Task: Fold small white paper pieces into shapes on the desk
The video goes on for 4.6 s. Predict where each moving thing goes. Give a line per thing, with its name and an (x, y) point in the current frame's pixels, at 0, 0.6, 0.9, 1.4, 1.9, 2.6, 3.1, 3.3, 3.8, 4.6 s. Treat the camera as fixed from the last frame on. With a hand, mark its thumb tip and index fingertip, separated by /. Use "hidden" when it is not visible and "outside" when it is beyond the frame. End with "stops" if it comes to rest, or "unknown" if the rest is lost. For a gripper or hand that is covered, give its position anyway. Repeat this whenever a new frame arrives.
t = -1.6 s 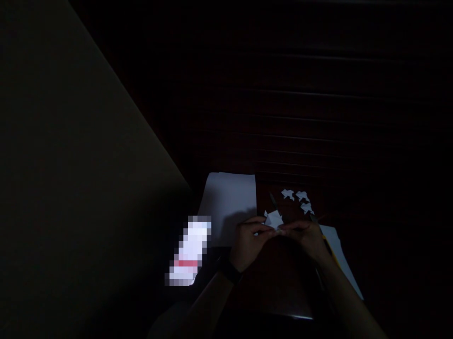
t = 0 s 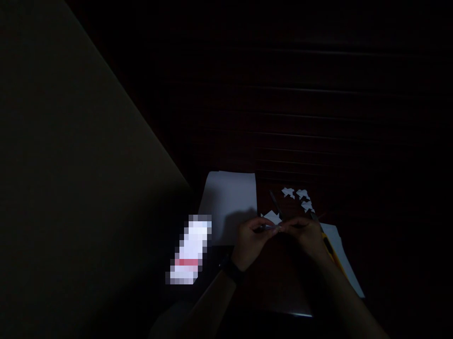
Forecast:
left hand: (278, 230)/(275, 227) (273, 226)/(272, 221) (275, 228)/(272, 225) (273, 225)/(263, 207) (274, 226)/(266, 209) (270, 224)/(268, 214) (273, 227)/(271, 215) (273, 227)/(271, 214) (271, 227)/(270, 214) (276, 229)/(265, 211)
right hand: (280, 227)/(282, 227) (280, 223)/(282, 218) (281, 222)/(283, 217) (280, 221)/(283, 214) (279, 224)/(282, 215) (280, 226)/(278, 224) (279, 227)/(278, 228) (279, 227)/(280, 229) (279, 229)/(279, 220) (281, 225)/(282, 222)

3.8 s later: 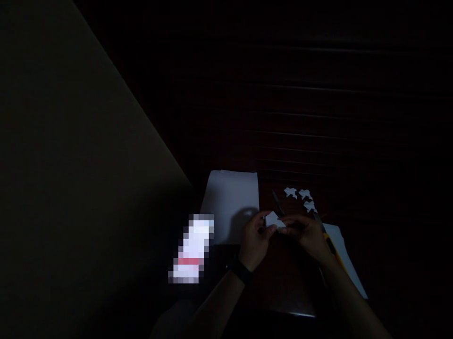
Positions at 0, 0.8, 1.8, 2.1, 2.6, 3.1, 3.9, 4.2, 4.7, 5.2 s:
left hand: (275, 226)/(273, 214) (279, 229)/(268, 210) (277, 227)/(267, 208) (275, 227)/(275, 225) (275, 226)/(275, 222) (270, 225)/(276, 225) (278, 232)/(277, 221) (276, 228)/(274, 220) (276, 228)/(265, 204) (277, 229)/(278, 215)

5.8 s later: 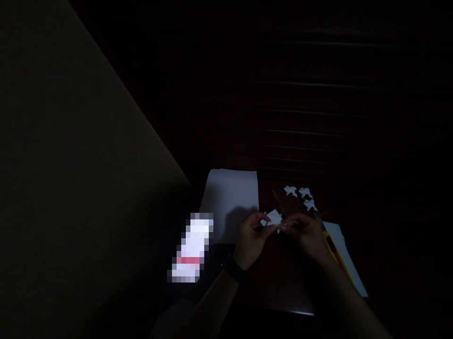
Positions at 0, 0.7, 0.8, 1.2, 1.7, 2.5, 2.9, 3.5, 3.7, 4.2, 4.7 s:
left hand: (275, 226)/(271, 222) (276, 226)/(269, 211) (277, 227)/(269, 211) (277, 228)/(268, 211) (277, 228)/(267, 214) (268, 223)/(271, 222) (266, 223)/(273, 224) (266, 225)/(267, 221) stops
right hand: (281, 226)/(285, 224) (281, 226)/(285, 225) (281, 226)/(285, 225) (281, 227)/(285, 225) (281, 228)/(286, 226) (287, 221)/(289, 217) (284, 225)/(282, 223) (285, 227)/(275, 226) stops

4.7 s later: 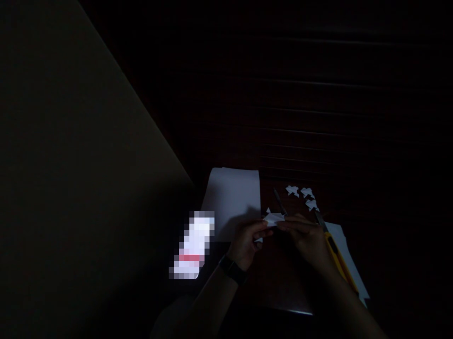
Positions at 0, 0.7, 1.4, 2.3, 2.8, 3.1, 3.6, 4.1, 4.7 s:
left hand: (266, 222)/(268, 222) (274, 225)/(273, 225) (268, 220)/(268, 227) (273, 225)/(268, 232) (269, 223)/(268, 230) (267, 221)/(267, 227) (274, 222)/(277, 220) (272, 224)/(276, 223) (269, 223)/(272, 221)
right hand: (286, 226)/(278, 225) (281, 226)/(281, 223) (277, 228)/(281, 222) (278, 232)/(288, 230) (278, 232)/(289, 230) (277, 231)/(288, 230) (279, 227)/(286, 227) (288, 234)/(282, 222) (287, 229)/(283, 227)

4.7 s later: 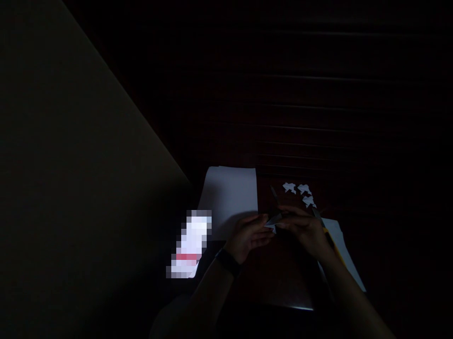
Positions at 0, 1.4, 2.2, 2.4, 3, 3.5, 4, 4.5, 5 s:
small folded white paper piece: (273, 221) (274, 214) (277, 216) (277, 215) (278, 214) (276, 215) (273, 213) (275, 213) (277, 213)
left hand: (265, 219)/(269, 217) (273, 222)/(273, 210) (271, 221)/(276, 218) (275, 224)/(276, 222) (273, 222)/(274, 222) (273, 222)/(267, 219) (270, 221)/(264, 219) (273, 223)/(266, 222) (276, 227)/(268, 227)
right hand: (282, 224)/(278, 223) (286, 222)/(279, 219) (281, 223)/(279, 220) (282, 222)/(280, 220) (282, 220)/(281, 220) (283, 218)/(280, 221) (281, 217)/(277, 219) (283, 216)/(281, 216) (282, 215)/(285, 214)

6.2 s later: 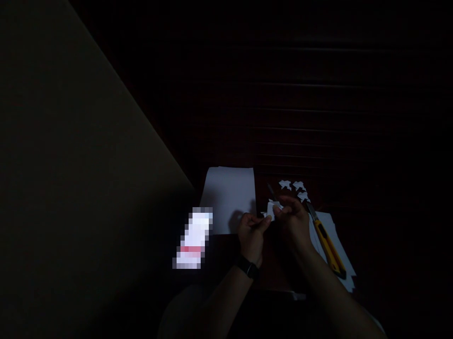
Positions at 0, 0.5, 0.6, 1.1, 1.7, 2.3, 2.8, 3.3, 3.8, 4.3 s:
small folded white paper piece: (272, 209) (272, 213) (276, 218) (272, 215) (272, 211) (271, 216) (270, 215) (270, 215) (268, 209) (265, 210)
left hand: (269, 218)/(261, 224) (267, 219)/(258, 215) (270, 222)/(264, 214) (269, 216)/(262, 209) (272, 217)/(268, 206) (268, 214)/(269, 215) (267, 213)/(267, 214) (266, 211)/(266, 213) (260, 205)/(264, 207) (261, 204)/(263, 204)
right hand: (277, 208)/(281, 199) (288, 200)/(281, 196) (285, 203)/(276, 200) (279, 211)/(275, 202) (278, 207)/(281, 200) (274, 216)/(276, 217) (272, 213)/(278, 217) (271, 215)/(275, 215) (271, 212)/(274, 197) (271, 215)/(269, 216)

